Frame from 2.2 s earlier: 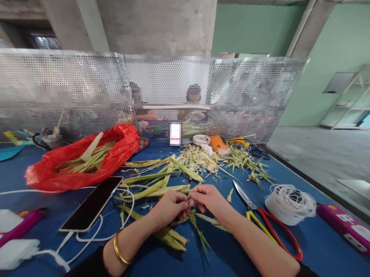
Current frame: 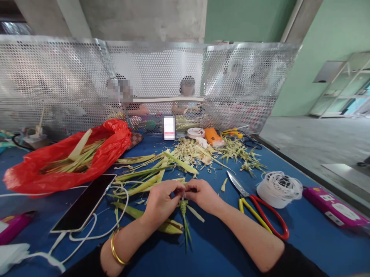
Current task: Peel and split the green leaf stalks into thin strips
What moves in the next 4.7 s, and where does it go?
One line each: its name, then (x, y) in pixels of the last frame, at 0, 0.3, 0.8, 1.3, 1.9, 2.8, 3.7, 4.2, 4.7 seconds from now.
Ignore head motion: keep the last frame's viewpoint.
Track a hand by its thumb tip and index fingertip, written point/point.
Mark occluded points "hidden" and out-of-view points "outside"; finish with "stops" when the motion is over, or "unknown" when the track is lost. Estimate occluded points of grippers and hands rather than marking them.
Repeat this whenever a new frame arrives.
woven green leaf-strip piece: (183, 206) (186, 203) (186, 201) (186, 201) (184, 203) (184, 192) (182, 191) (182, 192) (177, 193)
left hand: (179, 193)/(185, 193) (181, 190)/(184, 192) (173, 191)/(174, 196) (182, 182)/(180, 190) (181, 181)/(179, 187) (190, 192)/(189, 192) (184, 186)/(184, 189) (185, 188)/(185, 191) (178, 186)/(178, 185)
right hand: (185, 196)/(181, 197) (188, 193)/(190, 196) (199, 198)/(198, 201) (185, 191)/(191, 195) (182, 196)/(183, 197) (197, 169)/(197, 164) (184, 189)/(190, 194) (185, 190)/(190, 196) (223, 191)/(225, 194)

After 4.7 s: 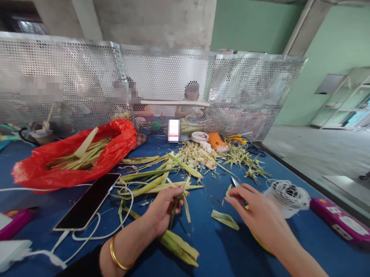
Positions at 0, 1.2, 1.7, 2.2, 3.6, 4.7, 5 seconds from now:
scissors with red and yellow handles: (245, 199) (245, 199) (252, 206) hidden (213, 228) (232, 226) (223, 224)
left hand: (185, 189)/(184, 188) (190, 199)/(187, 200) (188, 196)/(185, 196) (187, 193)/(184, 193) (189, 192)/(187, 196) (190, 193)/(188, 187) (190, 194)/(187, 188)
right hand: (230, 197)/(232, 200) (190, 199)/(194, 207) (247, 206)/(248, 201) unknown

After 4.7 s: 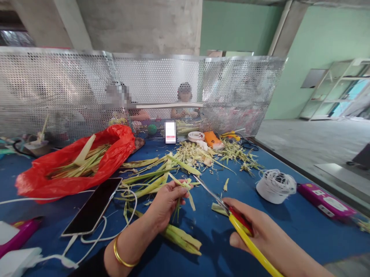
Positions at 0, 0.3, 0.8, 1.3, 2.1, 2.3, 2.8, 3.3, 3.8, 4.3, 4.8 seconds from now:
scissors with red and yellow handles: (229, 212) (221, 212) (220, 212) (221, 213) (235, 194) (237, 191) (237, 191) (237, 191) (237, 191) (237, 193) (241, 201)
right hand: (228, 232)/(220, 205) (225, 225)/(217, 200) (226, 222)/(217, 199) (222, 224)/(215, 202) (244, 197)/(239, 192) (213, 184)/(207, 182) (192, 182)/(191, 182) (194, 182)/(196, 189) (197, 180)/(197, 187) (256, 207)/(243, 193) (249, 216)/(233, 195)

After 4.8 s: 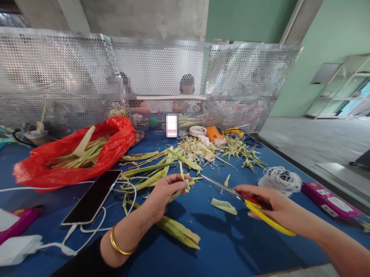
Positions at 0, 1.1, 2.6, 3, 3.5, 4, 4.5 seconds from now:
woven green leaf-strip piece: (185, 185) (190, 192) (188, 185) (181, 179) (176, 176) (177, 176) (179, 178)
scissors with red and yellow handles: (243, 199) (242, 207) (244, 205) (217, 172) (203, 181) (202, 184) (201, 185)
left hand: (189, 183)/(191, 180) (195, 191)/(196, 181) (191, 183)/(192, 178) (180, 175)/(178, 171) (172, 169)/(168, 168) stops
right hand: (251, 213)/(235, 191) (249, 222)/(230, 204) (254, 227)/(232, 194) (213, 179)/(211, 165) (206, 192)/(205, 174) (208, 195)/(201, 176) (209, 195)/(201, 176)

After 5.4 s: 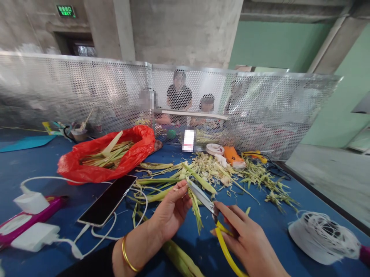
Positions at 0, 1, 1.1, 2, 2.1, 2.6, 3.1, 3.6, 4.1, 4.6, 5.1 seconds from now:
scissors with red and yellow handles: (216, 215) (215, 214) (215, 214) (238, 202) (236, 203) (237, 203) (235, 203) (234, 203) (233, 204) (233, 205) (232, 209)
left hand: (188, 187)/(185, 183) (187, 187)/(184, 182) (187, 187)/(184, 182) (192, 190)/(190, 189) (192, 190)/(192, 192) (199, 201)/(198, 194) (199, 201)/(198, 195) (198, 201)/(197, 195) (198, 201)/(198, 195) (199, 200)/(196, 196) (198, 193)/(194, 188)
right hand: (221, 228)/(213, 203) (221, 227)/(215, 204) (222, 227)/(215, 204) (234, 210)/(230, 194) (232, 212)/(229, 195) (233, 211)/(230, 194) (231, 211)/(228, 194) (228, 212)/(228, 195) (228, 213)/(227, 195) (228, 214)/(226, 195) (229, 223)/(227, 198)

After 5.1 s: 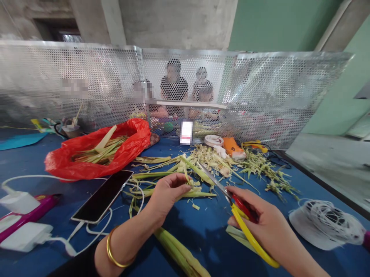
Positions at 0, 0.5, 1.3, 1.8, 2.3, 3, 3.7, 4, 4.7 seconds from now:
woven green leaf-strip piece: (190, 185) (186, 179) (188, 181) (188, 181) (188, 179) (187, 178) (183, 180) (184, 179) (187, 185)
scissors with red and yellow handles: (231, 201) (228, 208) (228, 210) (229, 213) (230, 215) (227, 214) (227, 213) (227, 214) (234, 201)
left hand: (195, 187)/(190, 181) (191, 185)/(186, 170) (191, 187)/(190, 170) (191, 188)/(189, 171) (191, 189)/(191, 172) (190, 186)/(191, 177) (190, 185)/(188, 182) (191, 186)/(188, 183) (190, 180)/(193, 180)
right hand: (228, 216)/(226, 190) (228, 225)/(222, 198) (242, 223)/(222, 197) (236, 226)/(220, 201) (237, 228)/(221, 205) (231, 228)/(220, 206) (228, 227)/(220, 207) (228, 229)/(219, 208) (230, 213)/(226, 189)

